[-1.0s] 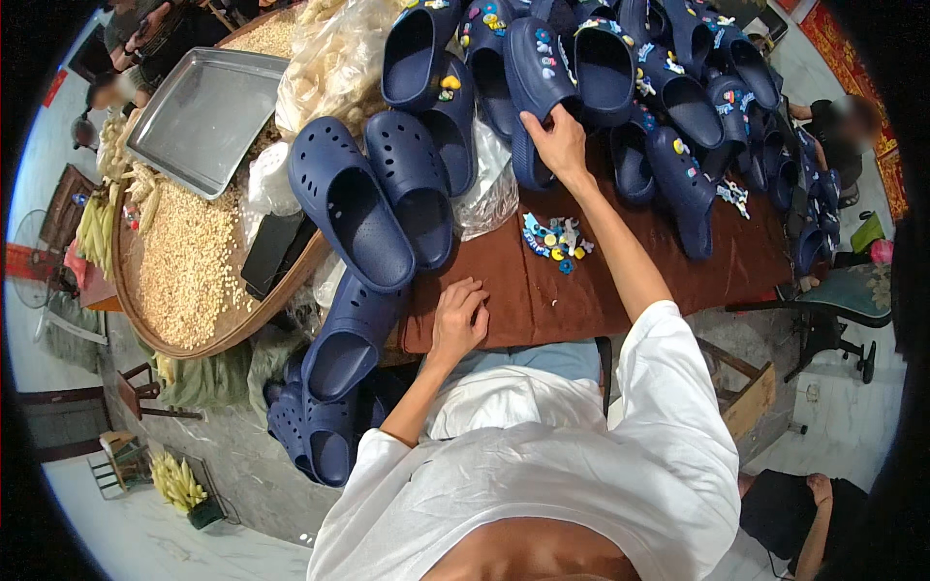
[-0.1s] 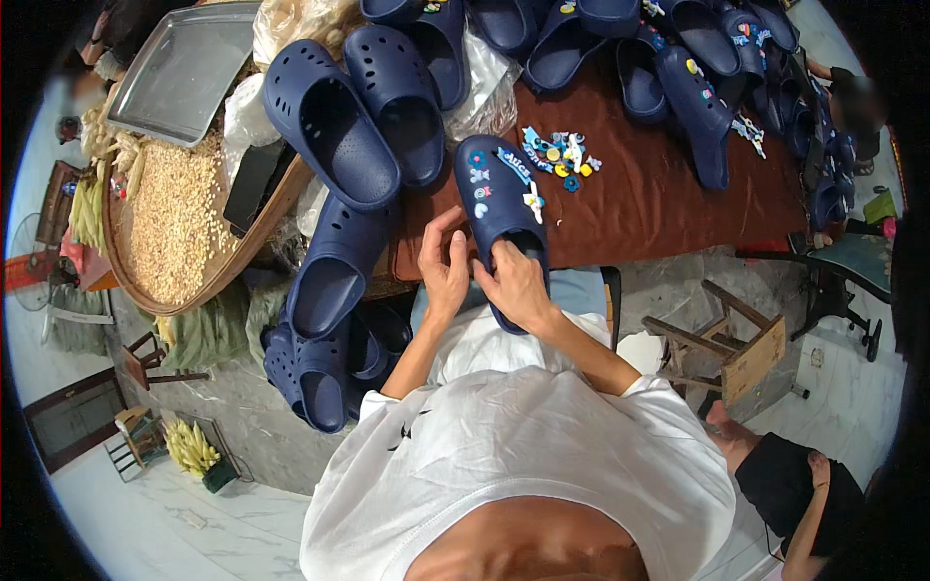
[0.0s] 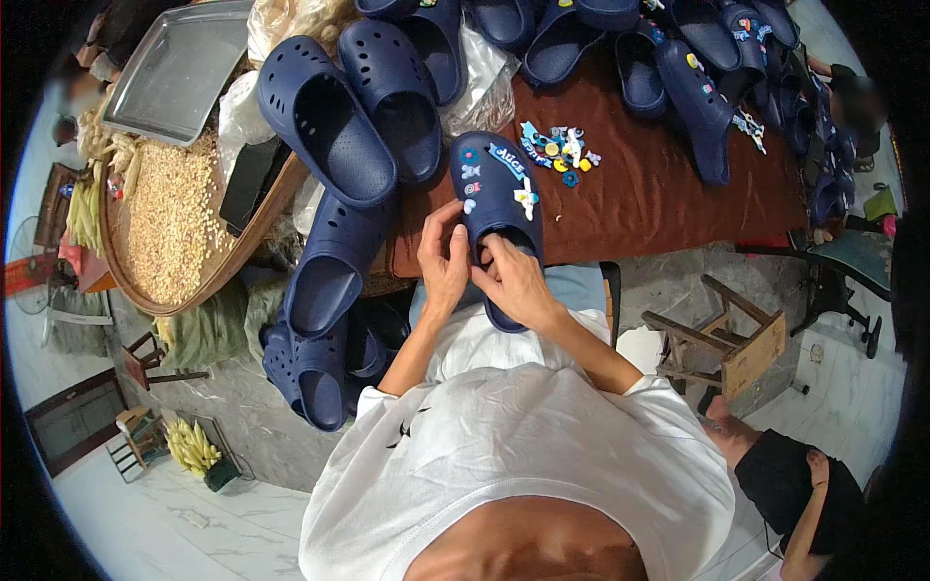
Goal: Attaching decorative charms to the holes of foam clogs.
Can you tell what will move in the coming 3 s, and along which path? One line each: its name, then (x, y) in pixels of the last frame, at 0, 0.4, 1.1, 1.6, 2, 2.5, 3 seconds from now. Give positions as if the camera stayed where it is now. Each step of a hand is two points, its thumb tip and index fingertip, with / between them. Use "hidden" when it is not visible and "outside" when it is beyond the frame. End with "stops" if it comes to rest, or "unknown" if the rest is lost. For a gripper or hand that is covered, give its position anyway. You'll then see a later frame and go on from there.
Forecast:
white and yellow charm: (526, 198) (530, 199) (511, 205) (519, 202) (574, 149) hidden hidden
left hand: (458, 227)/(459, 206) (492, 281)/(496, 265) (483, 209)/(502, 211) (487, 213)/(497, 213) (495, 215)/(496, 204) (494, 221)/(488, 228) (491, 224)/(488, 223)
right hand: (476, 265)/(487, 254) (528, 207)/(549, 196) (498, 216)/(525, 199) (517, 212)/(523, 193) (571, 171)/(569, 154) (495, 168)/(513, 144) (523, 162)/(518, 149)

